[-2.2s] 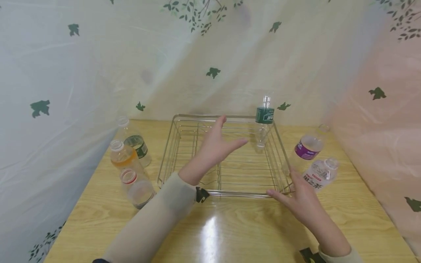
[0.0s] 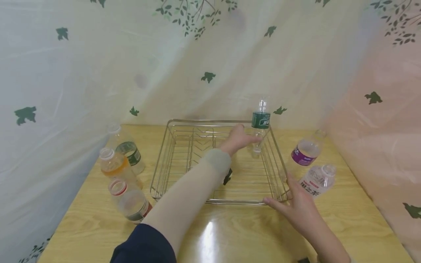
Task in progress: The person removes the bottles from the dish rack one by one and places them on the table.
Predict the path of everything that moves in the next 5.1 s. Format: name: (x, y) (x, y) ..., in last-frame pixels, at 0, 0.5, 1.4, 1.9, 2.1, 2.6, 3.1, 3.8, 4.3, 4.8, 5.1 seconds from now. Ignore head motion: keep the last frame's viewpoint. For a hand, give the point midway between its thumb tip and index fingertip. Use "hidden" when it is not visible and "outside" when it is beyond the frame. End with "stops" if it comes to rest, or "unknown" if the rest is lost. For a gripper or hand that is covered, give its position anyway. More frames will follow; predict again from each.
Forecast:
clear bottle with green label: (260, 127) (260, 127) (260, 127) (262, 125) (262, 124) (262, 125) (261, 129) (256, 142) (250, 155) (241, 164) (237, 167)
left hand: (253, 132) (257, 134) (262, 135) (263, 134) (263, 132) (259, 132) (254, 139) (245, 153) (235, 161) (224, 168) (220, 169)

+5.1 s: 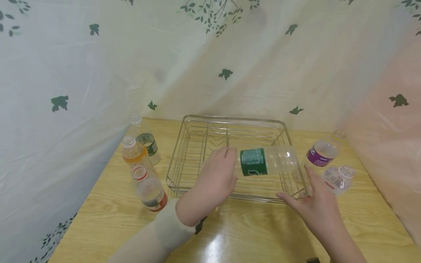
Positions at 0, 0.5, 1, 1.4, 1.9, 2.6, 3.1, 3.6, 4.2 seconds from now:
clear bottle with green label: (253, 162) (253, 170) (256, 177) (256, 178) (266, 179) (301, 179) (339, 190) (341, 202) (322, 208)
left hand: (235, 164) (230, 168) (235, 176) (234, 176) (234, 175) (206, 187) (203, 192) stops
right hand: (291, 177) (281, 176) (268, 179) (265, 181) (274, 183) (306, 182) (329, 197) (329, 202) (314, 208)

